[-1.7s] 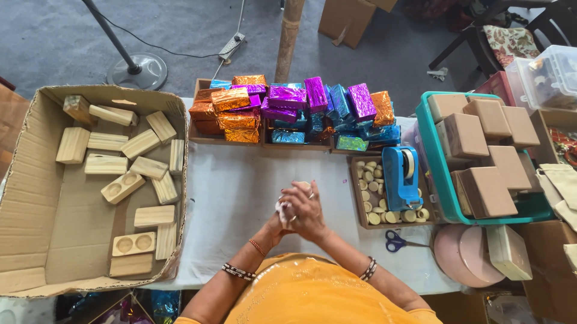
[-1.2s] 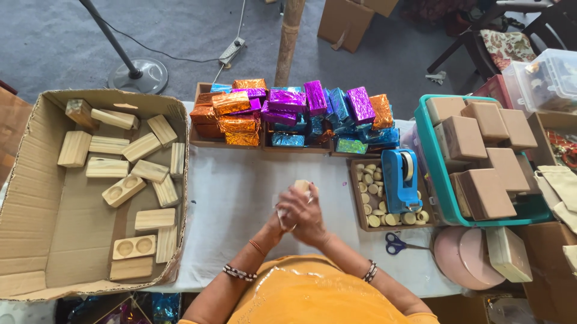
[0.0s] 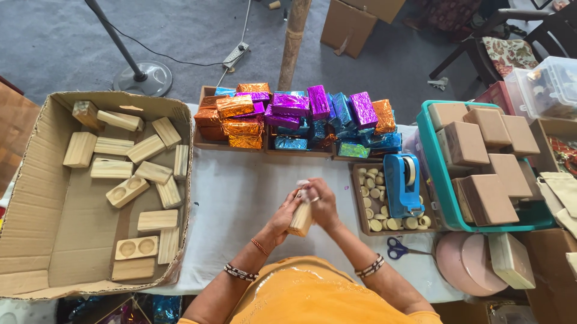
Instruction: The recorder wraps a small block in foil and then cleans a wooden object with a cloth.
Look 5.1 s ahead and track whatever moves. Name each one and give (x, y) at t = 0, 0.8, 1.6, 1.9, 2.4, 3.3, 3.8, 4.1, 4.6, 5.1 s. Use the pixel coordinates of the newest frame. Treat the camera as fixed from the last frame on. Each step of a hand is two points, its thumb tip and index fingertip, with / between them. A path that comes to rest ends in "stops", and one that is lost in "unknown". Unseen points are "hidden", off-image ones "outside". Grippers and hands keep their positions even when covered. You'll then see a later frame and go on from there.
wooden block box with swivel lid: (302, 216) (305, 213) (294, 199) (294, 193) (290, 175) (292, 191) (306, 215) (294, 197) (292, 196) (310, 198)
small pale pink cloth: (304, 190) (311, 185) (308, 180) (282, 194) (297, 207) (293, 196) (308, 177) (277, 209) (310, 202) (324, 175)
left hand: (297, 198)/(301, 188) (301, 196)/(306, 188) (290, 185)/(296, 175) (295, 190)/(295, 173) (281, 167)/(272, 162) (285, 180)/(290, 172) (303, 197)/(309, 192) (282, 190)/(288, 186) (286, 184)/(288, 180) (307, 207)/(294, 187)
right hand: (307, 190)/(303, 189) (316, 181)/(309, 185) (310, 179)/(309, 174) (285, 196)/(278, 192) (320, 174)/(302, 168) (293, 204)/(290, 193) (317, 175)/(309, 178) (279, 222)/(275, 210) (314, 183)/(302, 190) (321, 173)/(318, 171)

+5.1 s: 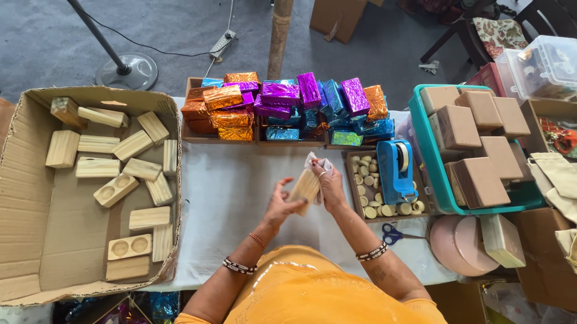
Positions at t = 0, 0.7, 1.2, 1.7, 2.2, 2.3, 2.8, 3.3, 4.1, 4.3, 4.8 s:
wooden block box with swivel lid: (305, 189) (288, 197) (278, 181) (298, 198) (292, 205) (297, 204) (279, 179) (293, 198) (288, 184) (282, 181) (285, 193)
small pale pink cloth: (317, 166) (285, 177) (300, 207) (306, 166) (288, 181) (293, 174) (297, 199) (296, 176) (309, 192) (293, 199) (295, 188)
left hand: (302, 198)/(288, 178) (282, 182)/(289, 175) (272, 173)/(260, 169) (305, 197)/(294, 184) (284, 187)/(290, 179) (291, 189)/(294, 184) (275, 175)/(254, 158) (297, 189)/(298, 186) (279, 176)/(277, 172) (270, 174)/(259, 171) (287, 183)/(287, 174)
right hand: (315, 163)/(312, 161) (286, 187)/(281, 175) (308, 183)/(293, 182) (303, 172)/(302, 168) (289, 186)/(284, 178) (299, 175)/(294, 176) (293, 186)/(288, 184) (294, 179)/(296, 167) (315, 173)/(301, 179) (301, 180)/(295, 178) (287, 195)/(292, 174)

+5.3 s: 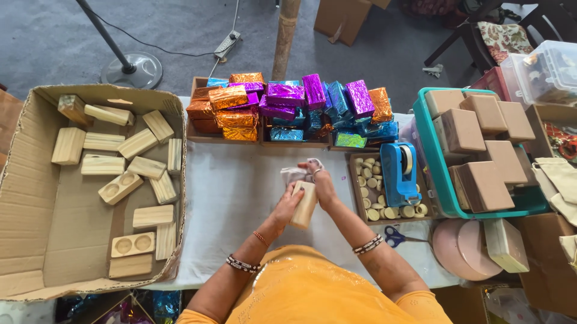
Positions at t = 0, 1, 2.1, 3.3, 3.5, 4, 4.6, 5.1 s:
wooden block box with swivel lid: (303, 204) (290, 190) (289, 200) (289, 191) (289, 187) (294, 204) (295, 184) (288, 182)
small pale pink cloth: (298, 172) (294, 177) (305, 216) (310, 180) (284, 195) (298, 178) (324, 173) (283, 211)
left hand: (300, 188)/(303, 183) (287, 180)/(292, 174) (284, 184)/(292, 180) (286, 176)/(291, 172) (284, 176)/(291, 174) (290, 187)/(292, 186) (289, 186)/(274, 179) (277, 177)/(286, 169)
right hand: (312, 163)/(302, 164) (289, 194)/(290, 174) (302, 229)/(306, 205) (310, 175)/(308, 173) (286, 200)/(282, 186) (302, 175)/(293, 175) (318, 169)/(311, 168) (281, 208)/(277, 193)

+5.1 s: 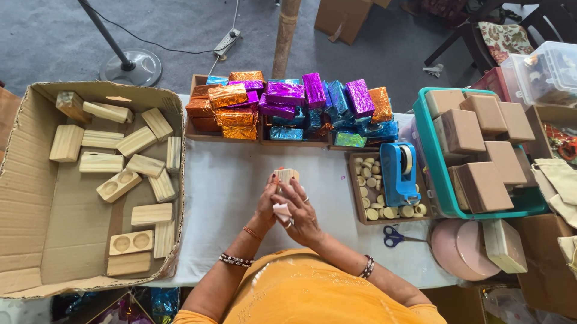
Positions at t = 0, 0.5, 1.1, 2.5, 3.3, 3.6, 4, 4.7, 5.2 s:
wooden block box with swivel lid: (287, 183) (297, 204) (290, 192) (286, 208) (284, 186) (285, 188) (286, 198) (289, 194) (285, 188)
small pale pink cloth: (281, 212) (315, 172) (302, 187) (284, 183) (283, 201) (292, 206) (299, 169) (305, 189) (292, 204)
left hand: (276, 177)/(285, 170) (292, 187)/(300, 184) (273, 179)/(280, 167) (277, 181)/(285, 178) (283, 173)/(286, 164) (288, 176)/(289, 165) (280, 174)/(288, 166) (289, 176)/(294, 165) (287, 174)/(290, 164)
right hand: (280, 209)/(275, 194) (309, 174)/(300, 174) (288, 198)/(298, 183) (293, 203)/(288, 190) (289, 215)/(285, 205) (292, 201)/(285, 200) (298, 193)/(296, 180) (313, 181)/(300, 177) (288, 206)/(286, 201)

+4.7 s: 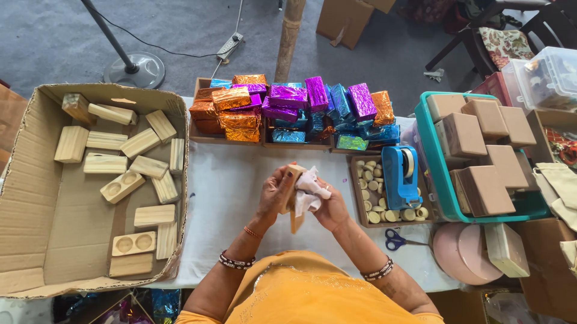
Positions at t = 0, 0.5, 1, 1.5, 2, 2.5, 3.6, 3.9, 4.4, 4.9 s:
wooden block box with swivel lid: (292, 194) (289, 188) (290, 198) (290, 193) (288, 189) (273, 176) (285, 189) (277, 184) (295, 206) (302, 195)
small pale pink cloth: (308, 189) (295, 205) (304, 172) (305, 193) (295, 198) (299, 200) (301, 208) (297, 193) (295, 184) (287, 187)
left hand: (292, 176)/(297, 165) (291, 175)/(294, 164) (288, 175)/(293, 165) (295, 179)/(297, 168) (286, 173)/(289, 162) (265, 163)/(271, 153) (293, 185)/(282, 172) (266, 171)/(273, 168) (287, 185)/(300, 185) (289, 192)/(299, 189)
right hand: (316, 181)/(304, 178) (291, 207)/(289, 202) (301, 190)/(299, 181) (306, 186)/(299, 181) (290, 214)/(289, 207) (308, 195)/(298, 197) (297, 192)/(297, 185) (299, 199)/(299, 193) (300, 181)/(293, 180) (283, 215)/(277, 208)

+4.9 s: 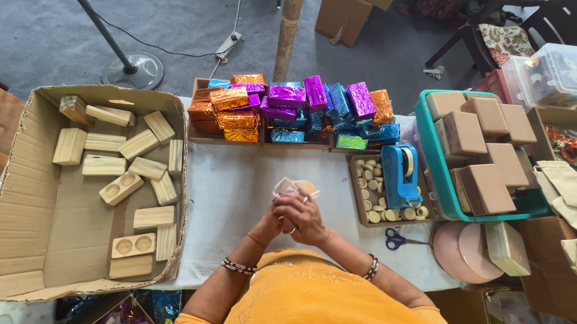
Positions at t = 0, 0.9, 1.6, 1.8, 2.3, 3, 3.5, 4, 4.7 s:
wooden block box with swivel lid: (302, 195) (286, 182) (284, 183) (285, 190) (285, 188) (300, 200) (299, 205) (290, 202) (288, 204)
small pale pink cloth: (286, 188) (301, 214) (286, 205) (289, 196) (298, 212) (319, 178) (314, 188) (337, 213) (335, 215)
left hand: (289, 193)/(298, 189) (276, 179)/(260, 173) (276, 177)/(277, 167) (277, 179)/(284, 171) (278, 179)/(270, 174) (297, 195)/(298, 185) (291, 198)/(296, 193) (284, 200)/(282, 190) (263, 223)/(262, 216)
right hand: (282, 216)/(276, 210) (306, 185)/(301, 186) (287, 208)/(290, 189) (288, 203)/(283, 186) (308, 184)/(298, 186) (311, 186)/(314, 177) (314, 189)/(311, 187) (319, 230)/(322, 216) (321, 236)/(322, 217)

